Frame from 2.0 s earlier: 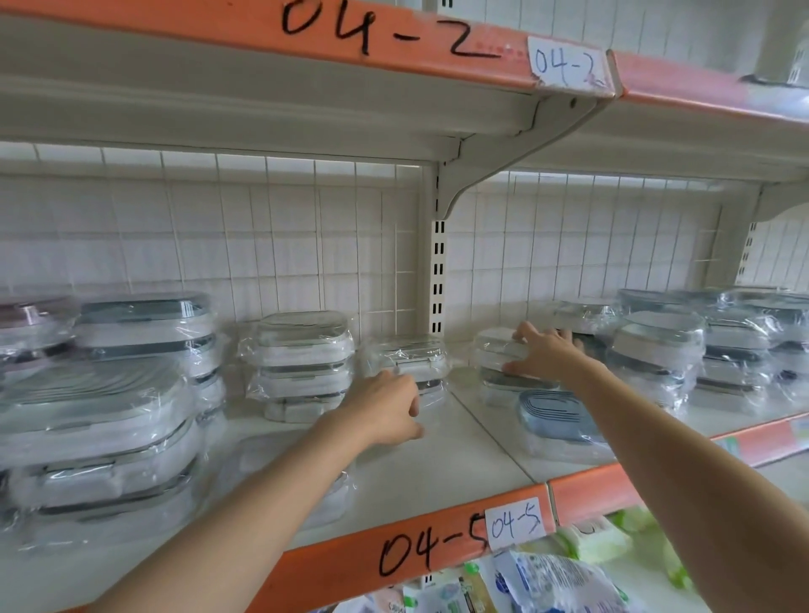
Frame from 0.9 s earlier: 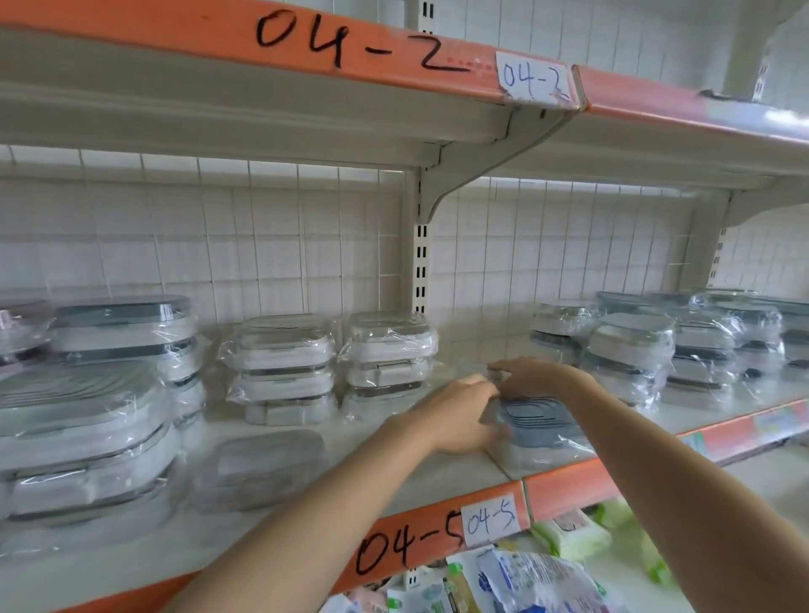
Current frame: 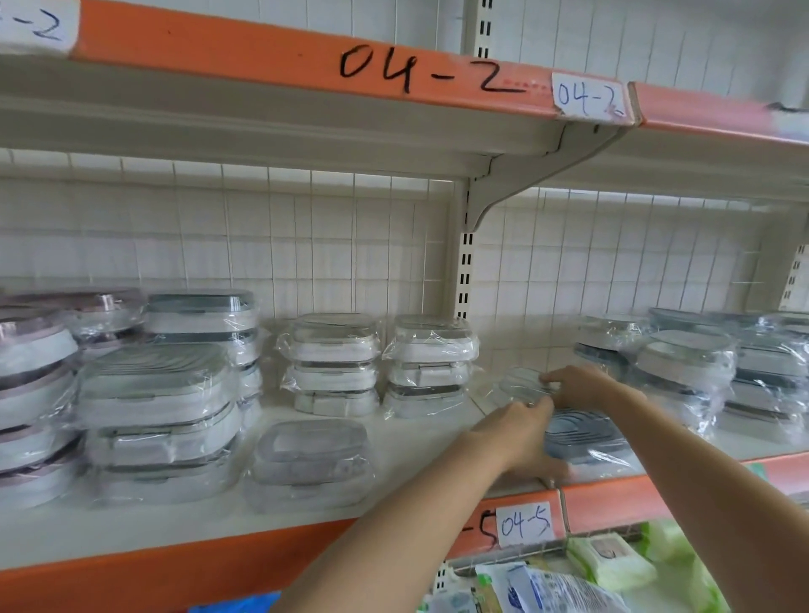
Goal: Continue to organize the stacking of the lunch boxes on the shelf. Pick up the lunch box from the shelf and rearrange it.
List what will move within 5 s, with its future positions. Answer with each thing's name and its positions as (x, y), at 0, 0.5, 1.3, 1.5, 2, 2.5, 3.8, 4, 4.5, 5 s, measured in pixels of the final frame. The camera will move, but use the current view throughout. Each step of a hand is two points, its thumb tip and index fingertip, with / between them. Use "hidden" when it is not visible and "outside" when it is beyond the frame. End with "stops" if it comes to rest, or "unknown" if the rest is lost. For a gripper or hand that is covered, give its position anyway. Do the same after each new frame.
blue-lidded wrapped lunch box: (582, 441) (581, 439) (562, 425) (553, 416) (491, 449) (447, 448) (432, 448) (430, 448) (441, 453) (431, 449)
green-lidded wrapped lunch box: (521, 388) (521, 388) (521, 388) (521, 388) (544, 396) (550, 389) (333, 309) stops
left hand: (568, 474)/(546, 416) (572, 465)/(551, 397) (548, 437)/(542, 390) (551, 426)/(540, 384) (478, 469)/(474, 410) (430, 464)/(431, 407) (413, 469)/(397, 438) (452, 471)/(408, 435) (476, 477)/(444, 433) (471, 469)/(445, 425)
right hand: (536, 398)/(537, 373) (539, 400)/(538, 377) (542, 380)/(555, 385) (543, 382)/(557, 385) (513, 403)/(537, 383) (518, 387)/(562, 362) (387, 327)/(392, 305) (471, 374)/(475, 368) (535, 433)/(516, 411) (628, 357)/(597, 332)

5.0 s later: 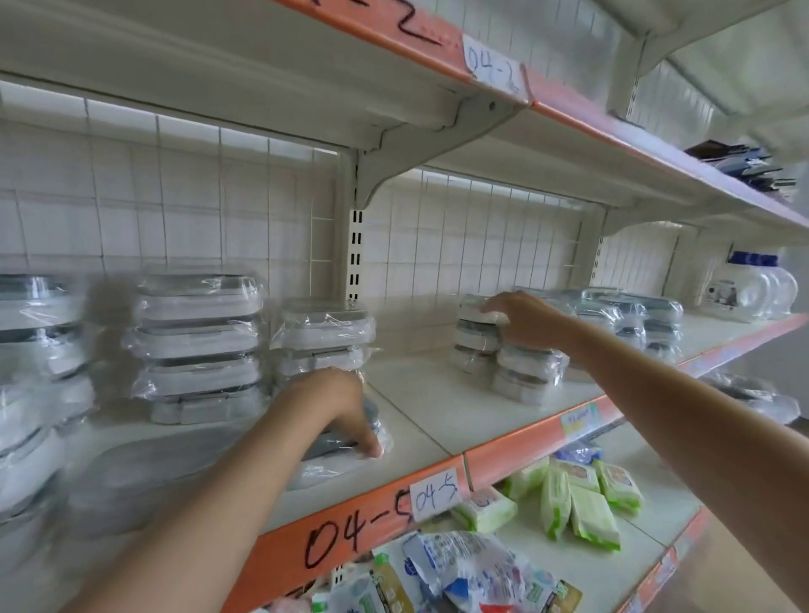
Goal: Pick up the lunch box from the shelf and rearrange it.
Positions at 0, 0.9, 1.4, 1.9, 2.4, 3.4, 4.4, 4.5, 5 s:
blue-lidded wrapped lunch box: (335, 440) (387, 416) stops
green-lidded wrapped lunch box: (535, 327) (518, 326) (521, 327) (441, 387) (420, 395) (423, 400) (420, 395) (432, 372) (403, 342)
green-lidded wrapped lunch box: (480, 310) (480, 310) (480, 310) (482, 310) (464, 318) (402, 349) (426, 362) stops
left hand: (380, 452)/(348, 413) (566, 334)/(518, 305) (563, 332)/(520, 307) (470, 382)/(429, 347) (439, 413)/(400, 361) (439, 415)/(387, 370) (462, 398)/(419, 362) (473, 374)/(432, 339) (431, 336)/(411, 324)
right hand: (507, 327)/(481, 307) (547, 296)/(539, 308) (562, 304)/(536, 304) (481, 329)/(476, 296) (462, 338)/(459, 303) (402, 367)/(393, 334) (482, 343)/(465, 327) (507, 323)/(492, 322) (520, 344)/(504, 329)

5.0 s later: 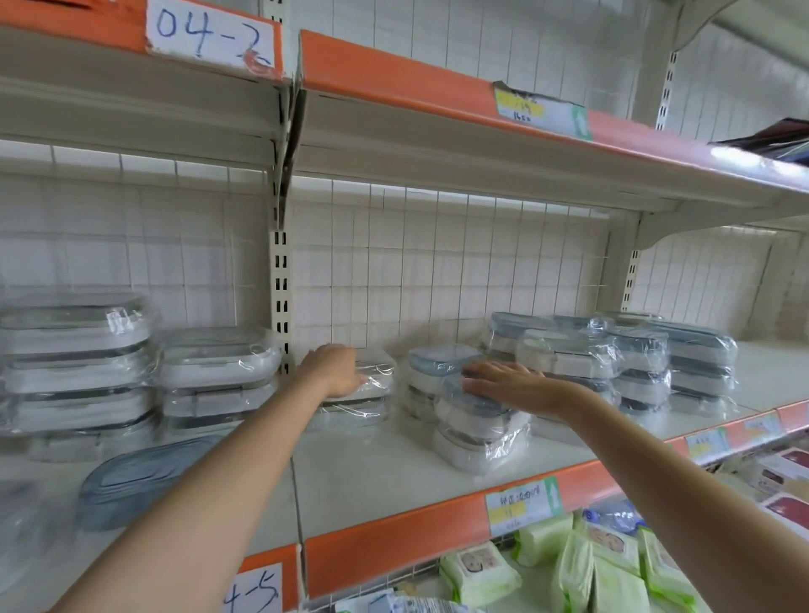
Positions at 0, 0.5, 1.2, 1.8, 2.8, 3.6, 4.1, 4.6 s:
blue-lidded wrapped lunch box: (483, 411) (473, 403) (382, 456) (380, 453) (172, 452) (197, 463) stops
blue-lidded wrapped lunch box: (439, 368) (439, 368) (441, 372) (442, 380) (288, 370) (192, 406) stops
clear-lidded wrapped lunch box: (480, 446) (480, 446) (480, 446) (480, 446) (480, 446) (480, 446) (491, 448) (417, 457)
left hand: (365, 372)/(351, 357) (347, 364)/(355, 349) (404, 462)/(380, 430) (406, 493)/(373, 399) (186, 498)/(194, 393) (231, 400)/(208, 365) (504, 476)/(471, 421) (411, 485)/(397, 424)
right hand: (461, 390)/(457, 367) (455, 436)/(441, 363) (446, 380)/(432, 345) (429, 412)/(437, 353) (267, 404)/(288, 336) (254, 413)/(261, 349) (471, 386)/(480, 381) (438, 424)/(449, 376)

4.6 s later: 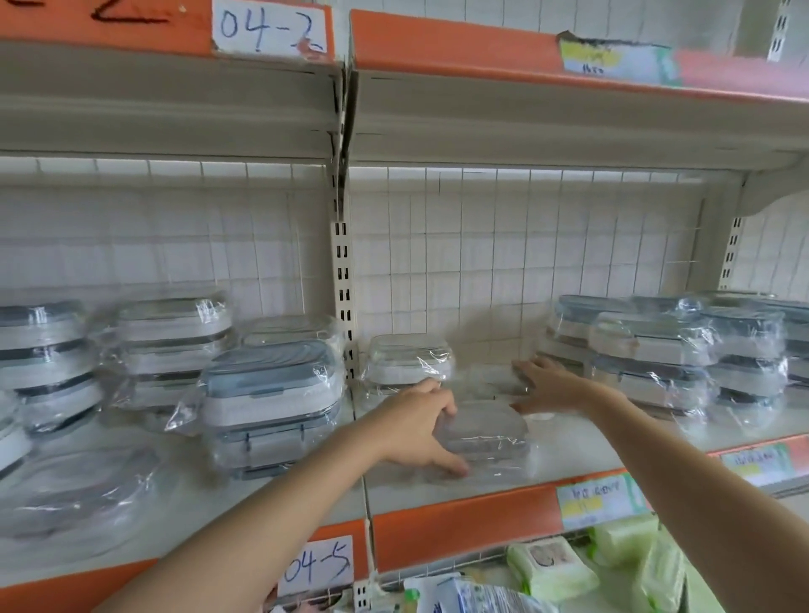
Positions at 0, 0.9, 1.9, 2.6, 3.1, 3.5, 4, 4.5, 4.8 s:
clear-lidded wrapped lunch box: (480, 442) (483, 443) (64, 403) (115, 438) (120, 433) stops
green-lidded wrapped lunch box: (496, 386) (406, 335) (398, 336) (398, 342) (404, 335) (411, 332) stops
green-lidded wrapped lunch box: (651, 339) (651, 339) (651, 339) (651, 339) (651, 339) (652, 338) (645, 336) (481, 427) (486, 422)
left hand: (475, 470)/(459, 409) (466, 476)/(453, 411) (19, 435)/(34, 363) (110, 492)/(114, 381) (363, 332)/(365, 324) (540, 397)/(531, 371) (539, 400)/(529, 376) (489, 425)/(457, 380) (528, 439)/(494, 382)
right hand: (502, 411)/(512, 362) (406, 342)/(414, 309) (351, 317)/(334, 314) (356, 331)/(339, 321) (445, 343)/(429, 325) (602, 331)/(592, 299) (620, 362)/(637, 315) (491, 453)/(486, 400) (586, 367)/(592, 324)

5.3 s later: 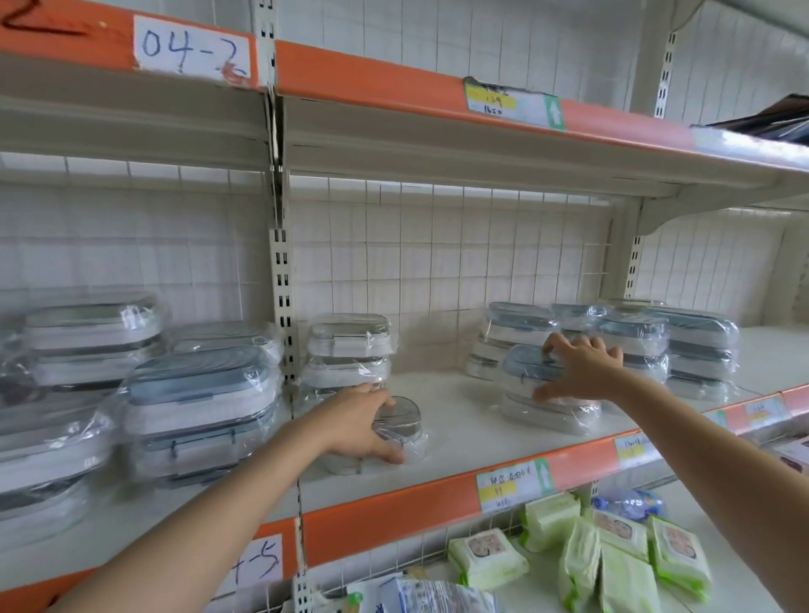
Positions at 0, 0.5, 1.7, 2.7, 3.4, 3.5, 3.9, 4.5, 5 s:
green-lidded wrapped lunch box: (375, 432) (350, 441) stops
blue-lidded wrapped lunch box: (546, 373) (463, 410) (373, 336) (142, 353) (102, 363) (102, 363) (102, 363) (171, 353) (198, 346)
clear-lidded wrapped lunch box: (550, 411) (550, 411) (481, 366) (266, 284) outside outside outside outside outside
left hand: (412, 456)/(398, 394) (402, 453)/(371, 395) (381, 368)/(363, 293) (180, 362)/(180, 299) outside outside (15, 443)/outside (58, 480)/(86, 373) (106, 382)/(75, 338)
right hand: (528, 394)/(543, 351) (449, 438)/(456, 388) (468, 380)/(489, 340) (272, 308)/(308, 265) outside outside (16, 376)/(45, 306) (185, 402)/(177, 310) (228, 347)/(252, 303)

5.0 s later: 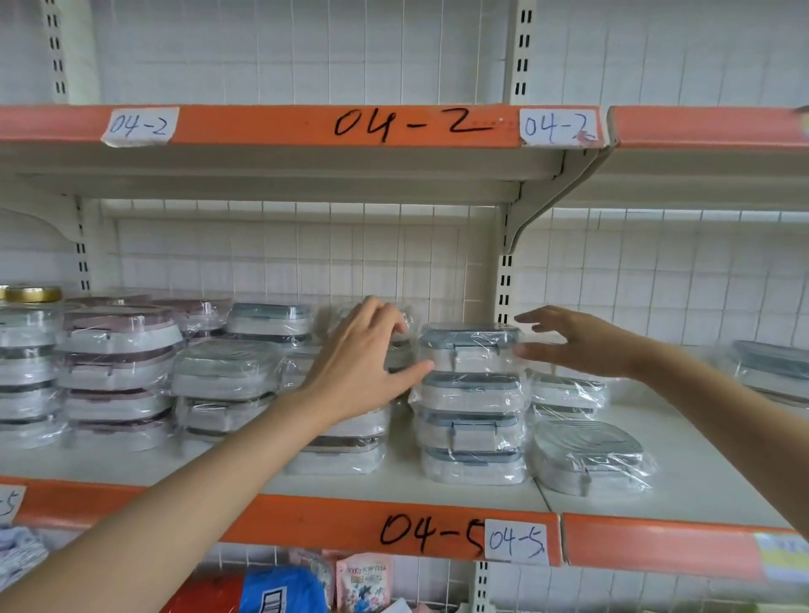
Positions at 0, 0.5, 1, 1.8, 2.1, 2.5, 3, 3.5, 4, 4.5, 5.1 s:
green-lidded wrapped lunch box: (590, 458) (590, 458) (590, 458) (590, 458) (590, 458) (590, 458) (590, 458) (590, 458) (600, 451) (587, 447) (674, 356)
blue-lidded wrapped lunch box: (771, 369) (771, 369) (771, 369) (771, 369) (771, 369) (771, 369) (792, 369) (775, 369) (731, 456) (744, 460) (738, 464)
left hand: (436, 366)/(408, 332) (643, 431)/(634, 410) (713, 503)/(691, 476) (728, 477)/(698, 470) (738, 489)/(705, 474) (728, 478)/(701, 472) (738, 469)/(720, 465) (742, 467)/(721, 465) (657, 450)/(627, 417) (635, 453)/(601, 416) (752, 489)/(716, 425)
right hand: (513, 352)/(509, 318) (719, 458)/(698, 441) (744, 480)/(722, 469) (761, 467)/(734, 458) (755, 467)/(728, 462) (752, 467)/(723, 457) (775, 385)/(761, 352) (783, 396)/(787, 356) (735, 486)/(714, 429) (620, 485)/(579, 415) (698, 375)/(676, 335)

